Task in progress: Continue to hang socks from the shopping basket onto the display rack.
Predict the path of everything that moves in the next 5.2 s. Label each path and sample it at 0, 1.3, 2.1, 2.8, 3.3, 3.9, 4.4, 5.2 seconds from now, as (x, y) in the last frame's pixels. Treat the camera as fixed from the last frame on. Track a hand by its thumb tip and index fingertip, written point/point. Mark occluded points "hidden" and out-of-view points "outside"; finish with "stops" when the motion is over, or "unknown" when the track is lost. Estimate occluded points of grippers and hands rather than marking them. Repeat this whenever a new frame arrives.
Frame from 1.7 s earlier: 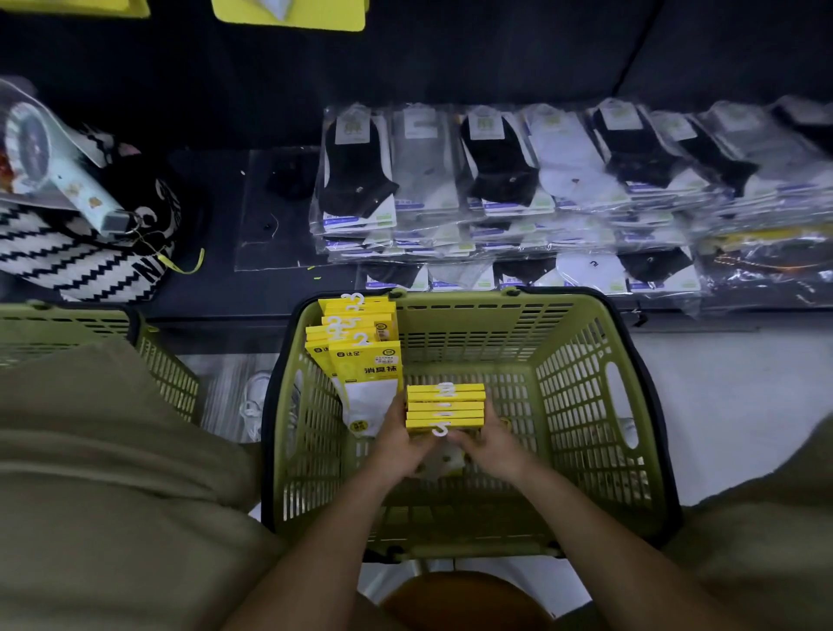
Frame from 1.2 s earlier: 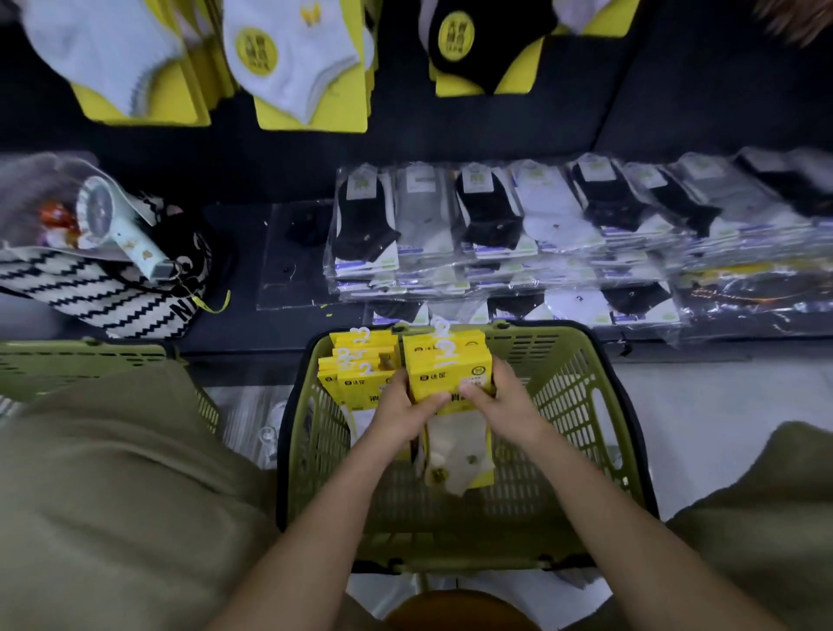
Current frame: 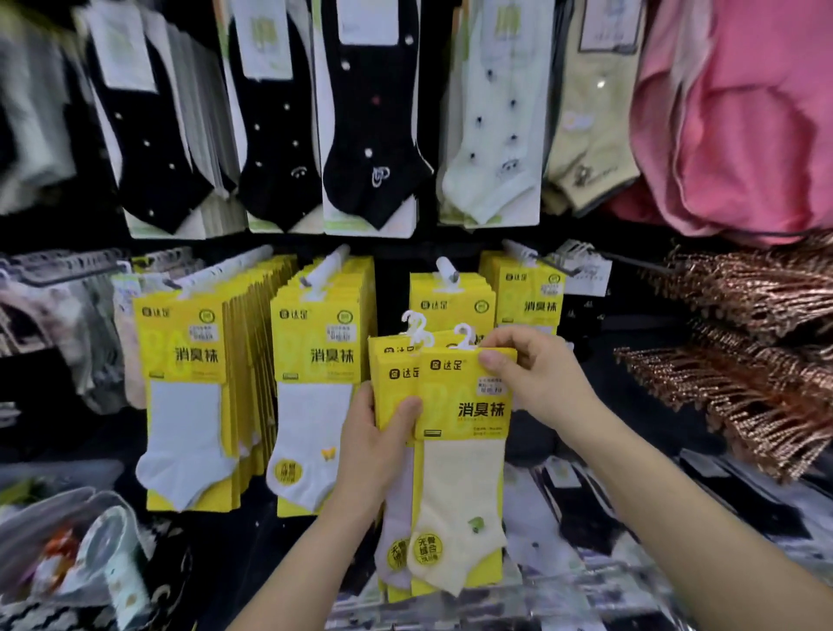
lilac socks on yellow card: (400, 488) (433, 445) (465, 416) (459, 404) (465, 381) hidden hidden hidden
plain black socks on yellow card: hidden hidden (355, 440) (354, 442) (398, 437) (462, 409) (454, 402) hidden
black socks with gold motif on yellow card: hidden hidden hidden hidden hidden (379, 423) (359, 432) (425, 450)
left hand: (411, 395)/(400, 385) (405, 351)/(395, 337) (310, 346)/(320, 342) (307, 349)/(320, 343) (368, 339)/(377, 330) (330, 345)/(344, 363) (312, 353)/(329, 364) (392, 356)/(395, 351)
right hand: (477, 350)/(478, 350) (443, 318)/(454, 320) (469, 295)/(470, 304) (470, 291)/(473, 304) (452, 301)/(475, 303) (489, 290)/(497, 297) (474, 288)/(485, 300) (435, 324)/(456, 323)

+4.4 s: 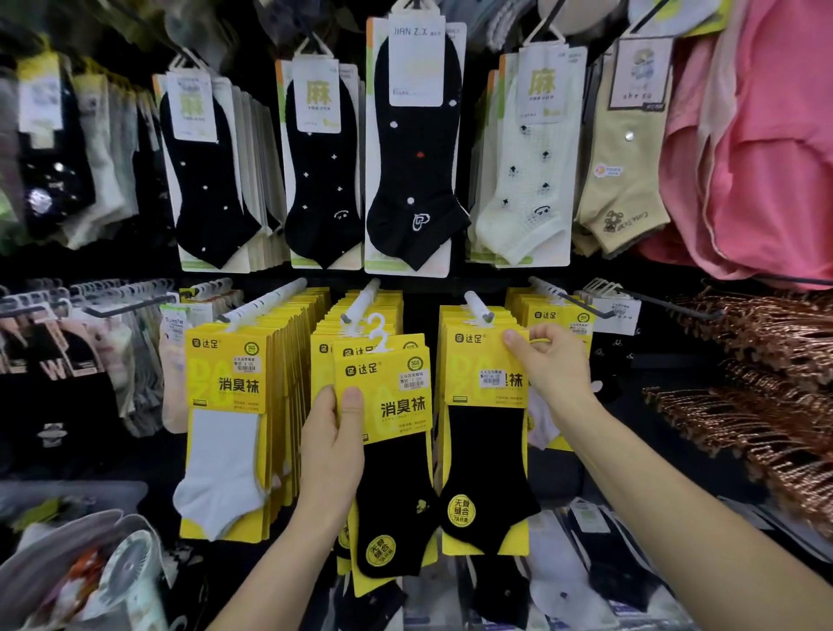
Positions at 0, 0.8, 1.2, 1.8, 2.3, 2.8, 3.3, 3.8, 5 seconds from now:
black socks with gold motif on yellow card: (393, 468) (460, 490) (483, 487) (482, 440) (515, 458) hidden hidden hidden hidden
black socks with gold motif on yellow card: hidden (410, 465) (429, 472) (379, 437) (457, 469) (486, 452) (478, 423) stops
left hand: (351, 387)/(366, 398) (429, 394)/(431, 388) (451, 395)/(451, 394) (342, 374)/(359, 378) (439, 395)/(451, 407) (463, 379)/(469, 391) (449, 546)/(444, 519) outside outside
right hand: (506, 327)/(517, 338) (471, 363)/(491, 362) (508, 346)/(509, 350) (498, 313)/(495, 322) (485, 324)/(484, 342) (494, 313)/(502, 333) (505, 416)/(498, 410) outside outside

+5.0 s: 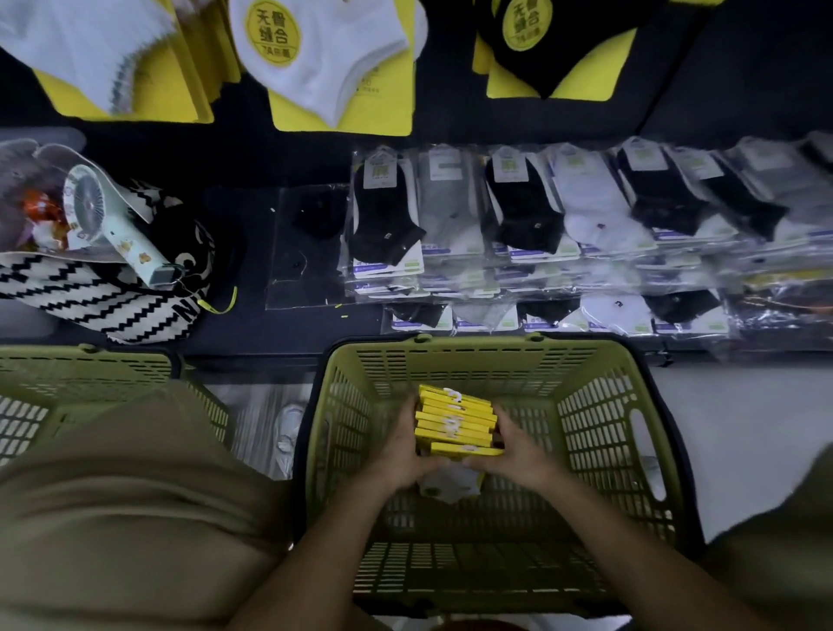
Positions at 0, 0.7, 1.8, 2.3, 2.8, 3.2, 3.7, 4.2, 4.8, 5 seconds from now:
white butterfly socks on yellow card: (456, 468) (513, 406) outside outside outside hidden hidden hidden hidden hidden
left hand: (452, 462)/(416, 389) (500, 343)/(476, 294) unknown
right hand: (461, 465)/(474, 402) (519, 328)/(542, 306) outside outside unknown

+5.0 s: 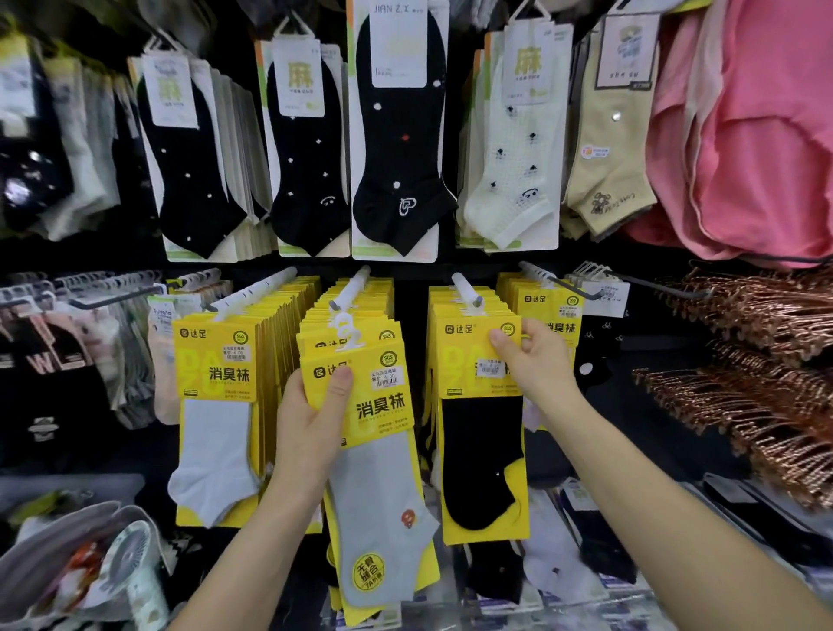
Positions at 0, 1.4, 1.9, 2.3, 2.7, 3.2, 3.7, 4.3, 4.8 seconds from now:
gray socks with red motif on yellow card: (372, 475) (499, 462) (498, 481) (500, 472) (503, 436) (477, 409) (495, 434) hidden hidden
plain black socks on yellow card: hidden (420, 482) (405, 475) (403, 459) (384, 459) (388, 475) (438, 470) (492, 439) (495, 443)
left hand: (342, 368)/(338, 360) (403, 380)/(416, 369) (395, 375)/(409, 366) (375, 365)/(386, 358) (345, 362)/(356, 352) (356, 377)/(366, 365) (410, 370)/(410, 355) (341, 367)/(354, 362) (344, 371)/(357, 362)
right hand: (492, 326)/(494, 333) (468, 357)/(476, 351) (461, 364)/(460, 376) (487, 352)/(481, 363) (504, 326)/(515, 351) (493, 326)/(516, 354) (451, 358)/(467, 371) (496, 318)/(503, 340) (494, 317)/(504, 327)

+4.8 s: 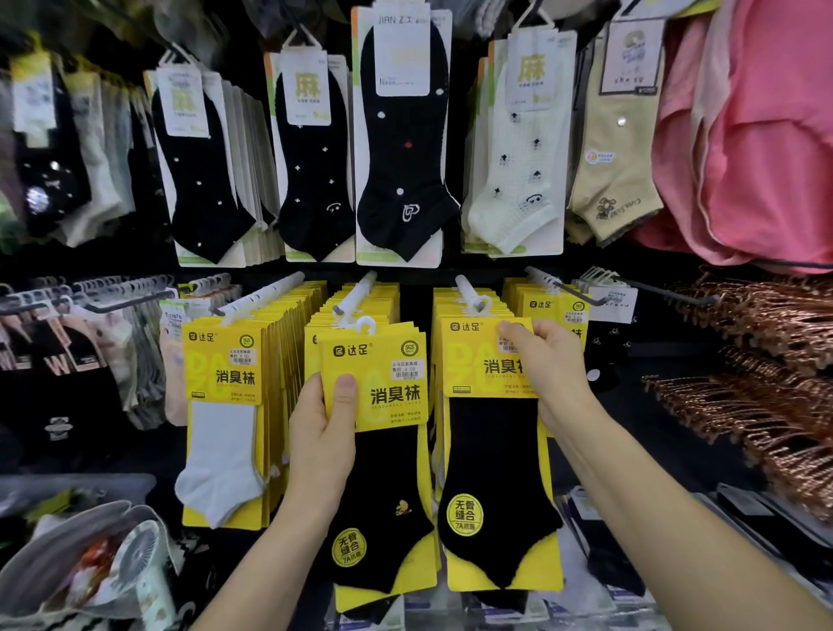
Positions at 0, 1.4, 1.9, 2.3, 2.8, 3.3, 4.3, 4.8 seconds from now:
black socks with gold motif on yellow card: (380, 468) (470, 469) (480, 428) (480, 419) hidden hidden hidden hidden
lilac socks on yellow card: hidden hidden (411, 462) (389, 470) (467, 469) (476, 431) hidden hidden
gray socks with red motif on yellow card: hidden hidden hidden hidden hidden (369, 460) (479, 418) (481, 415)
left hand: (346, 375)/(359, 366) (442, 389)/(434, 376) (386, 387)/(393, 377) (371, 389)/(373, 379) (429, 395)/(439, 398) (335, 389)/(353, 388) (454, 347)/(450, 353) (457, 354)/(447, 365)
right hand: (497, 322)/(507, 332) (491, 342)/(496, 337) (495, 294)/(493, 300) (488, 295)/(490, 300) (489, 327)/(492, 338) (478, 297)/(480, 308) (477, 285)/(478, 296) (480, 288)/(481, 304)

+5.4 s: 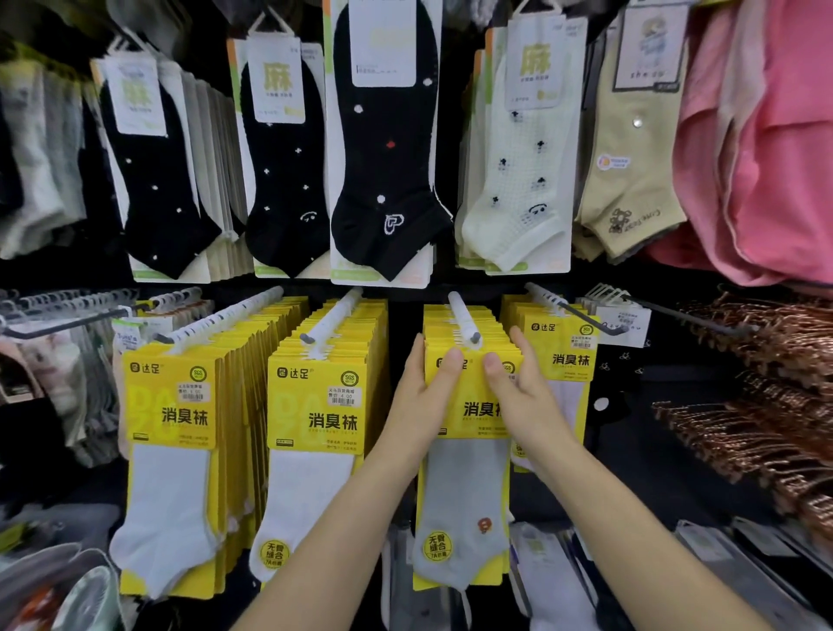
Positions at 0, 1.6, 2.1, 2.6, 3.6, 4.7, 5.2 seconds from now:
gray socks with red motif on yellow card: (466, 466) (470, 461) (470, 460) (468, 460) (486, 454) stops
left hand: (460, 352)/(457, 338) (414, 307)/(440, 306) (425, 303)/(447, 313) (428, 348)/(467, 344) (301, 379)/(281, 347) (280, 344)/(315, 356) unknown
right hand: (482, 354)/(508, 322) (521, 292)/(487, 307) (514, 295)/(492, 310) (531, 345)/(489, 343) (344, 407)/(375, 362) (391, 345)/(394, 350) (396, 310)/(377, 317)

